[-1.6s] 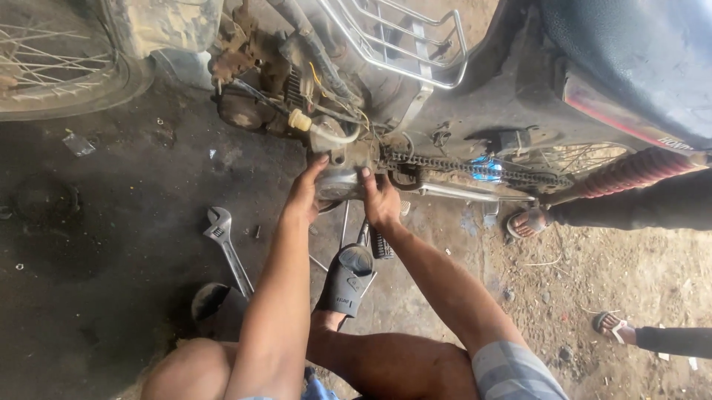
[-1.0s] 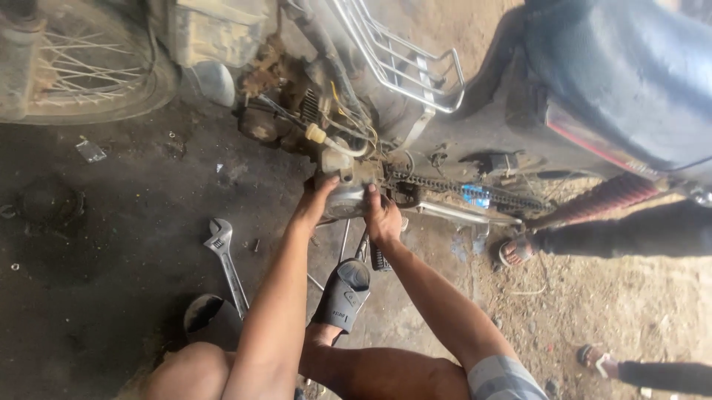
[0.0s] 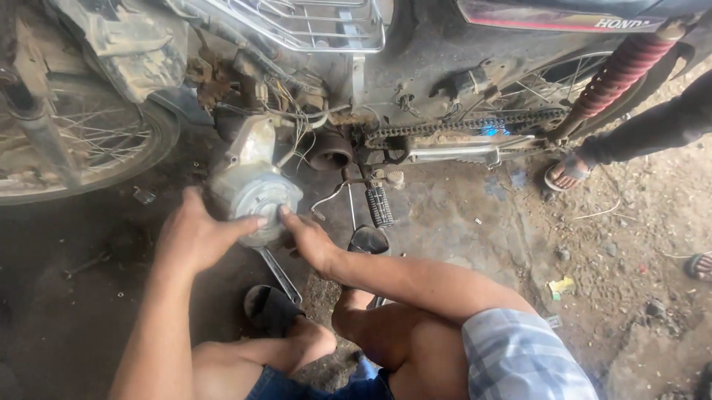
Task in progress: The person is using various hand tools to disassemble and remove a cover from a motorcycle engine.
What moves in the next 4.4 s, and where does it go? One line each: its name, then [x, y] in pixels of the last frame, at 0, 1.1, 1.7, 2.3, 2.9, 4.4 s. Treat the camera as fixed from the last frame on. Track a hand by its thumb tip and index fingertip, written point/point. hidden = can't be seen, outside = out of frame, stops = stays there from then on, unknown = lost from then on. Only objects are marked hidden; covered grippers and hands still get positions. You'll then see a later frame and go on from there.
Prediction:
metal engine side cover: [254, 193] [376, 176] [375, 178] [372, 180] stops
left hand: [265, 221]/[202, 195] [345, 222]/[314, 210] [349, 217]/[326, 206] [351, 218]/[327, 208] [351, 220]/[327, 207] [345, 199]/[315, 177]
right hand: [278, 203]/[277, 222] [404, 169]/[382, 146] [402, 173]/[377, 145] [384, 219]/[384, 153] [384, 217]/[383, 154] [380, 217]/[388, 157]

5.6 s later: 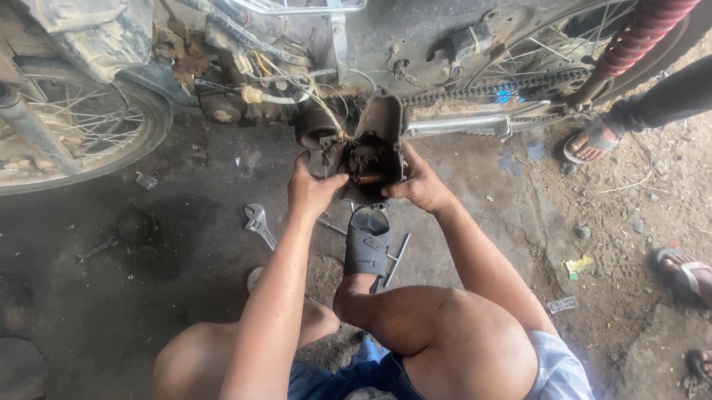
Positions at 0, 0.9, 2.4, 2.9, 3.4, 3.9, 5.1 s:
metal engine side cover: [365, 156] [366, 156] [374, 151] [376, 147] [374, 155] [357, 166] [376, 172]
left hand: [341, 182]/[307, 161] [339, 185]/[306, 165] [360, 165]/[363, 148] [361, 156]/[369, 142] [364, 176]/[364, 165] [337, 245]/[331, 250] [396, 246]/[393, 239]
right hand: [380, 199]/[385, 135] [379, 197]/[385, 133] [379, 195]/[385, 133] [380, 194]/[386, 133] [382, 193]/[387, 141] [350, 212]/[353, 144] [391, 182]/[401, 160]

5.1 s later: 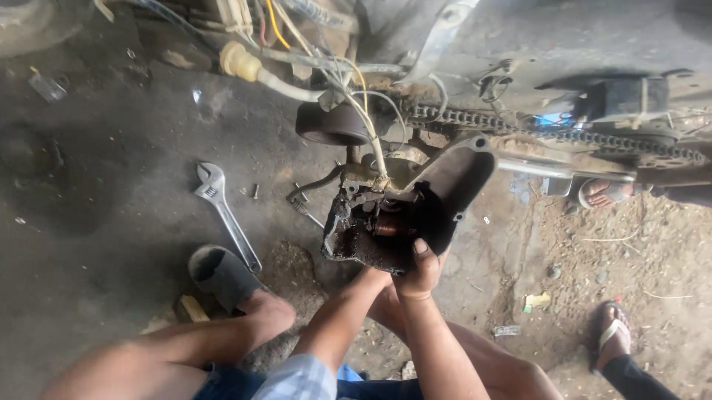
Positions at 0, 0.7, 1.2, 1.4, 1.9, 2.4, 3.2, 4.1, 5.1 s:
metal engine side cover: [398, 214] [400, 208] [396, 199] [409, 198] [404, 205] [405, 198] [406, 201] [420, 192] [408, 189]
long screwdriver with dark handle: hidden [340, 247] [198, 346] [206, 380] [291, 314] [292, 290] [297, 295] [314, 285] [307, 269]
left hand: [377, 256]/[375, 246] [353, 278]/[353, 270] outside/[172, 358] outside [263, 365]/[263, 334] [259, 350]/[257, 312] [266, 348]/[262, 314] [296, 349]/[281, 306] [265, 342]/[271, 323]
right hand: [416, 240]/[436, 209] [418, 233]/[440, 204] [422, 236]/[445, 186] [434, 238]/[457, 183] [432, 244]/[447, 180] [430, 243]/[446, 178] [431, 246]/[447, 179] [446, 243]/[451, 172] [417, 234]/[440, 151]

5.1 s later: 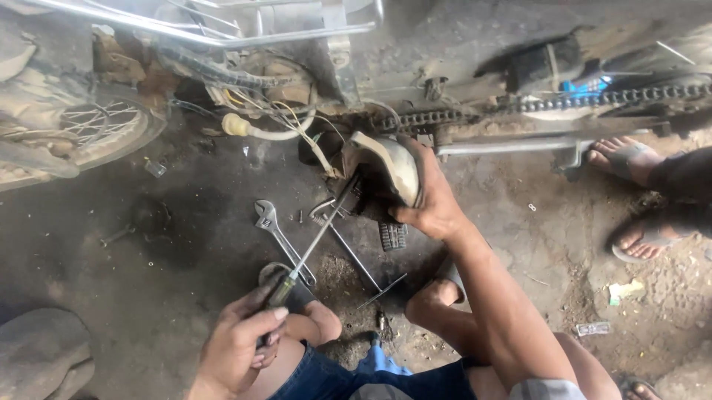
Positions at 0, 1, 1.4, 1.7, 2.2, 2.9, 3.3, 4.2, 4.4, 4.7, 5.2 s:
metal engine side cover: [378, 176] [379, 166] [380, 168] [378, 168] [376, 173] [377, 169] [379, 169] [387, 164] [380, 166] [377, 175] [385, 163]
long screwdriver with dark handle: [307, 253] [302, 311] [308, 296] [313, 299] [316, 286] [317, 286] [318, 263] [327, 263] [316, 294] [315, 293] [333, 302]
left hand: [283, 313]/[290, 300] [293, 348]/[301, 333] [296, 333]/[304, 313] [309, 345]/[310, 310] [292, 317]/[304, 314] [307, 324]/[310, 288] [309, 309]/[311, 287] [313, 313]/[310, 275] [314, 339]/[300, 312] [326, 320]/[317, 312] [358, 198]/[324, 186]
right hand: [392, 211]/[403, 138] [409, 187]/[407, 129] [406, 189]/[405, 129] [404, 190]/[407, 130] [401, 200]/[408, 131] [392, 197]/[407, 133] [390, 199]/[406, 142] [392, 194]/[411, 136] [389, 189]/[418, 134] [389, 188]/[425, 144] [408, 178]/[437, 147]

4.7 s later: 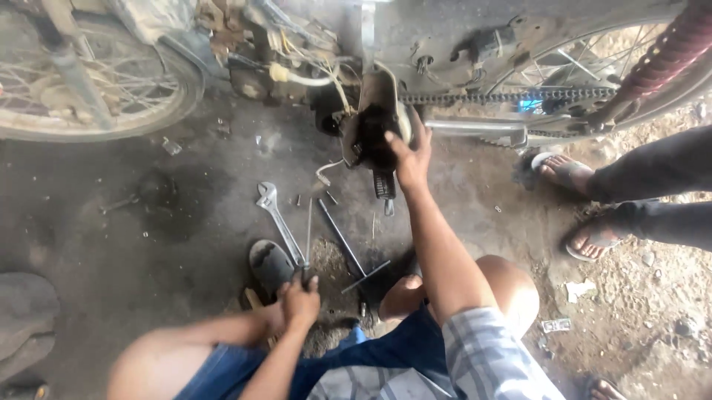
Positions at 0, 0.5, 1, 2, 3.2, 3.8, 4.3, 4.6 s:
metal engine side cover: [378, 124] [384, 121] [379, 125] [380, 123] [380, 125] [382, 127] [393, 128] [388, 131]
long screwdriver with dark handle: [308, 250] [332, 224] [332, 224] [332, 224] [332, 224] [332, 224] [328, 228] [316, 217]
left hand: [314, 279]/[306, 275] [360, 148]/[333, 139] [365, 153]/[348, 157] [371, 153]/[356, 159] [361, 159]/[350, 166] [350, 155]/[332, 154] [340, 266]/[322, 257] [328, 241]/[323, 248]
right hand: [387, 132]/[415, 105] [401, 132]/[423, 113] [398, 134]/[422, 114] [398, 138]/[423, 118] [397, 136]/[422, 117] [400, 136]/[424, 118] [411, 132]/[431, 117] [407, 134]/[427, 117]

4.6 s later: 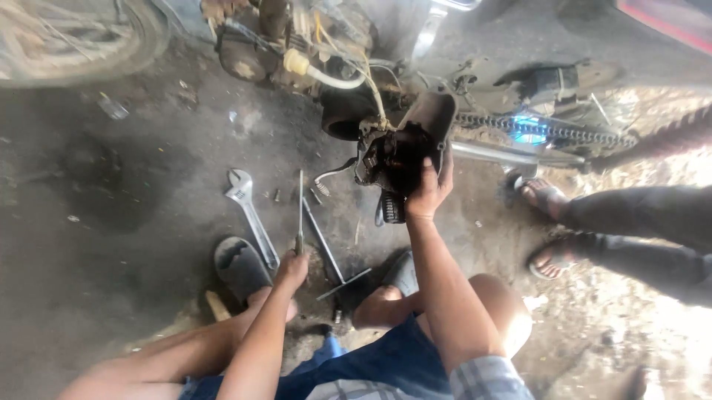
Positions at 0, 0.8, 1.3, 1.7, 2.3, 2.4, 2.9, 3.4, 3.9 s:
long screwdriver with dark handle: [300, 224] [352, 234] [359, 233] [356, 228] [358, 231] [358, 230] [353, 223] [331, 231] [353, 225]
left hand: [312, 252]/[303, 256] [318, 276]/[314, 249] [331, 272]/[322, 243] [324, 272]/[319, 242] [323, 266]/[324, 244] [328, 267]/[335, 250] [318, 248]/[323, 252] [317, 266]/[311, 253] [330, 260]/[324, 247]
right hand: [427, 156]/[450, 139] [427, 160]/[447, 138] [426, 160]/[446, 138] [425, 160]/[446, 139] [425, 160]/[446, 138] [423, 160]/[446, 137] [425, 167]/[440, 138] [421, 176]/[434, 146] [425, 173]/[436, 141]

